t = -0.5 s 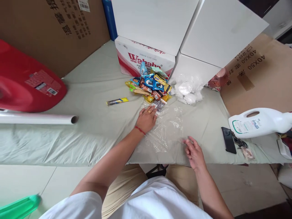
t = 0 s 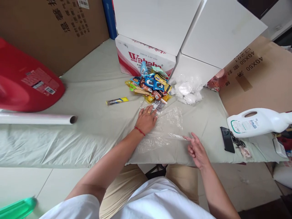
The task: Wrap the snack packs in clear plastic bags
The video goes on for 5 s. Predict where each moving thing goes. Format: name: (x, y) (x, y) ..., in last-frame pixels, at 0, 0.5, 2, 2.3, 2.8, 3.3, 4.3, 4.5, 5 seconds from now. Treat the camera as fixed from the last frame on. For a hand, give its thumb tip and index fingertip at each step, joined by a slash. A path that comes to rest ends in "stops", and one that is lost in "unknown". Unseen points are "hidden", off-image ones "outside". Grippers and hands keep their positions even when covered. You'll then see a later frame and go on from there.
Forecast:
clear plastic wrap sheet: (164, 131) (165, 135) (156, 138) (157, 139) (161, 137) (156, 137) stops
green-edged cracker pack: (139, 90) (139, 90) (139, 90) (134, 83) (170, 122) (159, 128) (176, 125) (163, 126) (158, 125)
left hand: (157, 116)/(156, 111) (158, 119)/(159, 113) (152, 118)/(153, 110) (152, 118)/(153, 111) (151, 117)/(152, 110) (150, 114)/(151, 111) (149, 116)/(151, 109) (149, 114)/(150, 107) (148, 114)/(149, 108)
right hand: (192, 139)/(191, 132) (184, 147)/(184, 140) (144, 94)/(143, 89) (134, 85)/(136, 80) (168, 117)/(164, 116) (155, 133)/(155, 121) (174, 130)/(171, 120) (164, 130)/(160, 118) (158, 131)/(154, 120)

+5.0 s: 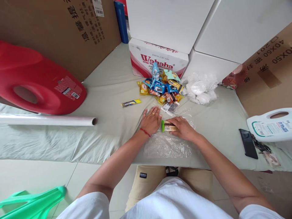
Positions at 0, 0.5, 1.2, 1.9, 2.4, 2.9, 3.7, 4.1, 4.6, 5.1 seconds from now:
clear plastic wrap sheet: (170, 137) (173, 136) (172, 136) (169, 123) (172, 121) (171, 124) (168, 128) (171, 128) (169, 129) (173, 129)
left hand: (161, 115)/(161, 108) (156, 113)/(159, 109) (146, 160)/(153, 157) (142, 112)/(141, 110) (175, 132)/(179, 129) (174, 132)/(177, 129) (147, 122)/(144, 111) (157, 124)/(163, 126) (153, 130)/(139, 117) (153, 126)/(151, 128)
right hand: (171, 132)/(167, 121) (188, 131)/(184, 125) (198, 156)/(194, 156) (192, 119)/(191, 119) (173, 108)/(177, 102) (182, 117)/(180, 119) (179, 143)/(177, 143) (179, 143)/(178, 144) (177, 137)/(171, 131) (168, 139)/(158, 132)

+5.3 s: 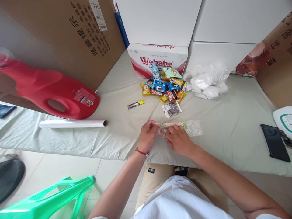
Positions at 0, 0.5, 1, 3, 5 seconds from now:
clear plastic wrap sheet: (178, 128) (183, 130) (181, 130) (185, 131) hidden
green-edged cracker pack: (175, 128) (176, 127) (174, 127) (185, 131) hidden
left hand: (159, 124)/(159, 126) (176, 128)/(178, 121) (176, 135)/(185, 130) unknown
right hand: (168, 140)/(160, 133) (176, 149)/(174, 152) (173, 122)/(173, 120) (190, 135)/(186, 125) unknown

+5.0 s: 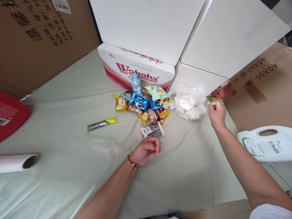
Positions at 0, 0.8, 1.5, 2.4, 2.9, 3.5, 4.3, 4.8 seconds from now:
clear plastic wrap sheet: hidden (185, 110) (162, 134) (165, 136) (163, 139) (167, 146) (174, 139) (173, 151)
left hand: (156, 151)/(157, 152) (158, 141)/(158, 138) (163, 138)/(160, 140) (152, 136)/(150, 136) (157, 139)/(154, 140) (155, 135)/(152, 136) (155, 138)/(152, 137) (148, 127)/(161, 133)

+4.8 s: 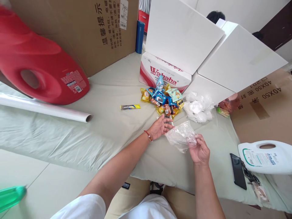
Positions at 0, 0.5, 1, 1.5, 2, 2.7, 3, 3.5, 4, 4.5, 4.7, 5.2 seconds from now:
clear plastic wrap sheet: (181, 136) (175, 135) (174, 132) (175, 135) (183, 131) (180, 134) (176, 138) (173, 136) (173, 147) (174, 144) (177, 144) (171, 138)
left hand: (166, 114)/(172, 122) (173, 124)/(168, 127) (174, 128)/(170, 127) (173, 123)/(169, 121) (179, 138)/(179, 132) (166, 118)/(167, 117) (164, 116)/(165, 117) (164, 117)/(162, 120) (160, 133)/(159, 132) (165, 131)/(161, 128) (172, 135)/(164, 132) (164, 129)/(154, 128)
right hand: (196, 138)/(196, 137) (190, 133)/(191, 130) (180, 130)/(182, 133) (189, 136)/(189, 137) (187, 135)/(187, 139) (197, 140)/(196, 143) (201, 147)/(202, 149) (173, 147)/(173, 147) (201, 145)/(202, 145) (200, 141)/(198, 144) (192, 141)/(185, 146) (187, 143)/(186, 146)

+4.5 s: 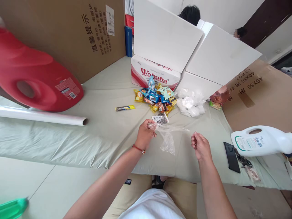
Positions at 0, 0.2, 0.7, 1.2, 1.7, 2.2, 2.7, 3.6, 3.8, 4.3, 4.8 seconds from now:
clear plastic wrap sheet: (169, 137) (170, 137) (165, 132) (169, 133) (169, 134) (176, 132) (171, 137) (167, 146) (166, 151) (167, 136) (167, 129)
left hand: (159, 126)/(155, 124) (165, 128)/(158, 126) (157, 124)/(148, 124) (163, 126)/(153, 130) (147, 118)/(142, 119) (173, 141)/(160, 127) (156, 130)/(154, 135) (143, 133)/(139, 138) (144, 133)/(140, 136) (148, 125)/(144, 126) (150, 123)/(145, 124)
right hand: (192, 132)/(192, 136) (184, 133)/(179, 138) (180, 135)/(180, 138) (174, 129)/(175, 132) (182, 138)/(182, 140) (174, 139)/(175, 142) (178, 142)/(177, 144) (184, 163)/(184, 168) (197, 148)/(196, 151) (169, 148)/(171, 139) (171, 158)/(169, 159)

